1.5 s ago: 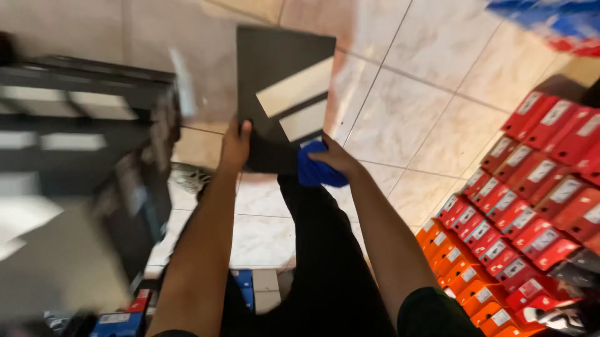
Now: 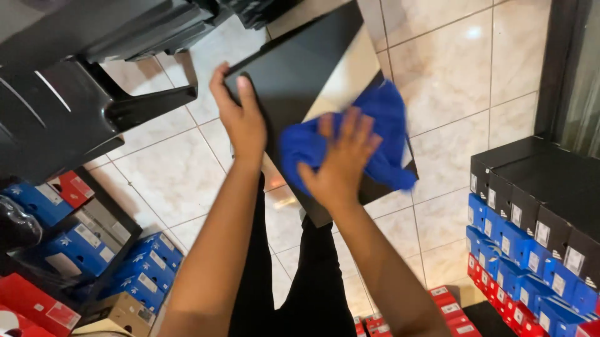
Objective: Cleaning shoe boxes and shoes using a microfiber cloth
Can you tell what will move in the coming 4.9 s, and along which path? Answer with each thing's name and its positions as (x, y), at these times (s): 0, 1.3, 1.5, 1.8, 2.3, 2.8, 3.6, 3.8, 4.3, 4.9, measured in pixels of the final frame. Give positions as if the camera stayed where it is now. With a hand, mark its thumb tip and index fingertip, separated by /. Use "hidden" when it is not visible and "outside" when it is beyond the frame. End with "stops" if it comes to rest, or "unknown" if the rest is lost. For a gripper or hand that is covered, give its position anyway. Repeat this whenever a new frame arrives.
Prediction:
blue microfiber cloth: (347, 140) (345, 77) (361, 108) (344, 185) (293, 220) (265, 203) (294, 249) (291, 243) (278, 254) (159, 191)
black Adidas shoe box: (314, 103) (326, 117) (325, 116) (324, 107) (320, 115) (321, 121) (313, 136) (339, 166) (295, 175) (257, 195)
left hand: (243, 81)/(226, 65) (235, 78)/(226, 67) (234, 76)/(227, 66) (238, 79)/(232, 67) (236, 81)/(228, 67) (246, 200)/(242, 196) (292, 240)/(292, 226) (275, 246)/(272, 213) (214, 323)/(158, 290) (139, 252)/(136, 209)
right hand: (299, 162)/(327, 114) (359, 58)/(358, 61) (374, 98)/(377, 84) (321, 206)/(333, 176) (303, 232)/(307, 216) (299, 220)/(300, 185) (373, 141)/(402, 111) (415, 195)/(443, 154) (296, 280)/(298, 245) (167, 271)/(162, 224)

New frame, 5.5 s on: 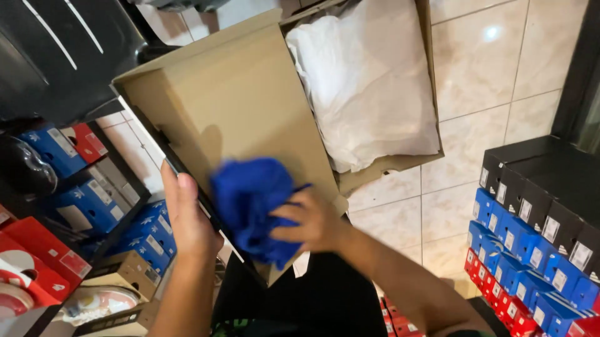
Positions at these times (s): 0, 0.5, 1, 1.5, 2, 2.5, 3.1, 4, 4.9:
blue microfiber cloth: (255, 208) (420, 264) (436, 134) (384, 215) (450, 330) (483, 335) (580, 266) (499, 147) (533, 155)
black Adidas shoe box: (295, 122) (319, 126) (338, 72) (337, 129) (458, 262) (555, 278) outside (545, 108) (543, 115)
left hand: (182, 174)/(176, 142) (224, 180)/(222, 156) (321, 82)/(270, 69) (298, 123)/(282, 97) (469, 252)/(439, 194) (561, 312)/(567, 253) outside (540, 88)/(546, 77) (539, 110)/(543, 100)
right hand: (280, 257)/(270, 236) (461, 257)/(443, 223) (426, 133)/(435, 112) (387, 213)/(385, 188) (463, 334)/(445, 287) (518, 329)/(493, 299) outside/(586, 233) (515, 135)/(497, 141) (540, 151)/(536, 155)

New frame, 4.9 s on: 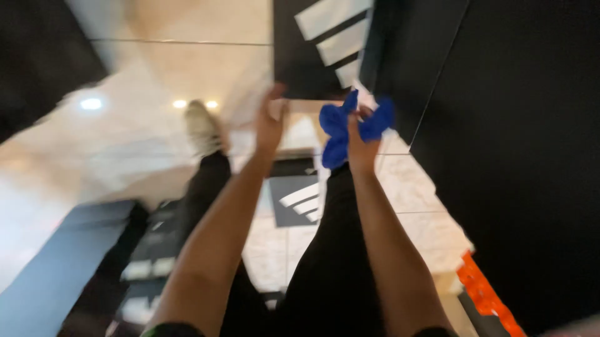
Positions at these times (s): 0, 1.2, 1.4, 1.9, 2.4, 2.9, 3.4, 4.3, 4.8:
blue microfiber cloth: (352, 126) outside outside outside outside outside (187, 310) (148, 289) (192, 316)
black Adidas shoe box: (145, 304) (145, 304) (145, 304) (145, 304) (145, 304) (145, 304) (158, 302) (151, 314) (160, 291)
left hand: (288, 103)/(279, 86) outside outside outside outside outside (162, 302)/(144, 310) (153, 319)/(138, 320) (158, 305)/(138, 316)
right hand: (349, 116)/(360, 109) outside outside outside outside outside (200, 325)/(184, 321) (129, 299)/(144, 276) (203, 328)/(197, 323)

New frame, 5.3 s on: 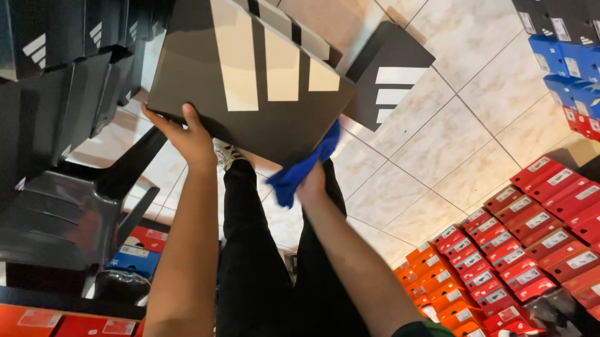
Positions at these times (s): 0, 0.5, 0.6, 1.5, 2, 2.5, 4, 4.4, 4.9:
blue microfiber cloth: (305, 167) (240, 180) (226, 171) (268, 187) (230, 199) (182, 282) (191, 182) (407, 168) (321, 158)
black Adidas shoe box: (248, 75) (252, 79) (252, 79) (242, 85) (216, 104) (186, 148) (196, 154) (251, 101) (245, 83)
left hand: (189, 106)/(142, 107) (246, 190)/(231, 167) (217, 171)/(196, 156) (261, 186)/(251, 166) (215, 222)/(205, 193) (117, 317)/(153, 250) (126, 227)/(100, 217) (225, 131)/(175, 109) (197, 89)/(168, 101)
right hand: (310, 152)/(302, 146) (245, 178)/(248, 167) (257, 150)/(260, 137) (286, 84)/(309, 44) (292, 198)/(291, 163) (208, 288)/(209, 270) (199, 190)/(187, 187) (396, 153)/(400, 152) (310, 123)/(319, 106)

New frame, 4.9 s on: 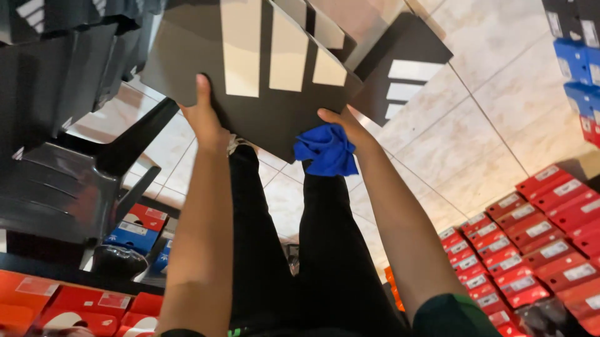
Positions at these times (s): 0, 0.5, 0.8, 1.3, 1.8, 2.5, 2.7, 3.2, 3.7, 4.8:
blue microfiber cloth: (325, 150) (312, 198) (308, 280) (384, 317) outside (554, 220) (555, 152) (538, 52) (535, 9) outside
black Adidas shoe box: (253, 66) (274, 93) (321, 196) (519, 287) outside outside outside outside outside outside
left hand: (203, 68)/(172, 78) (209, 97)/(193, 82) (270, 268)/(251, 194) outside/(510, 299) outside outside outside outside outside outside
right hand: (317, 113)/(328, 96) (315, 162)/(320, 151) (334, 272)/(330, 240) (436, 315)/(387, 288) outside/(558, 313) outside/(580, 161) outside (574, 10)/(547, 20) outside outside

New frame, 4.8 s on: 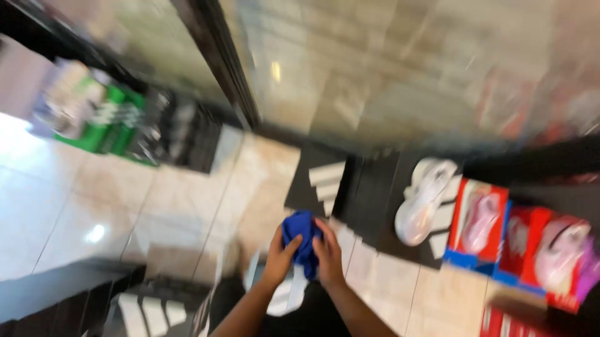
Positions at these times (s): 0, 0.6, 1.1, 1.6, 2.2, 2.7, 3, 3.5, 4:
blue microfiber cloth: (301, 239) (225, 322) outside outside outside outside (151, 314) (146, 334) (163, 308)
left hand: (299, 239)/(295, 222) (217, 327)/(220, 301) outside outside outside outside outside/(103, 336) outside outside
right hand: (315, 241)/(315, 223) (232, 333)/(239, 299) outside outside outside outside (143, 316)/(142, 302) outside/(127, 335) (135, 297)/(146, 295)

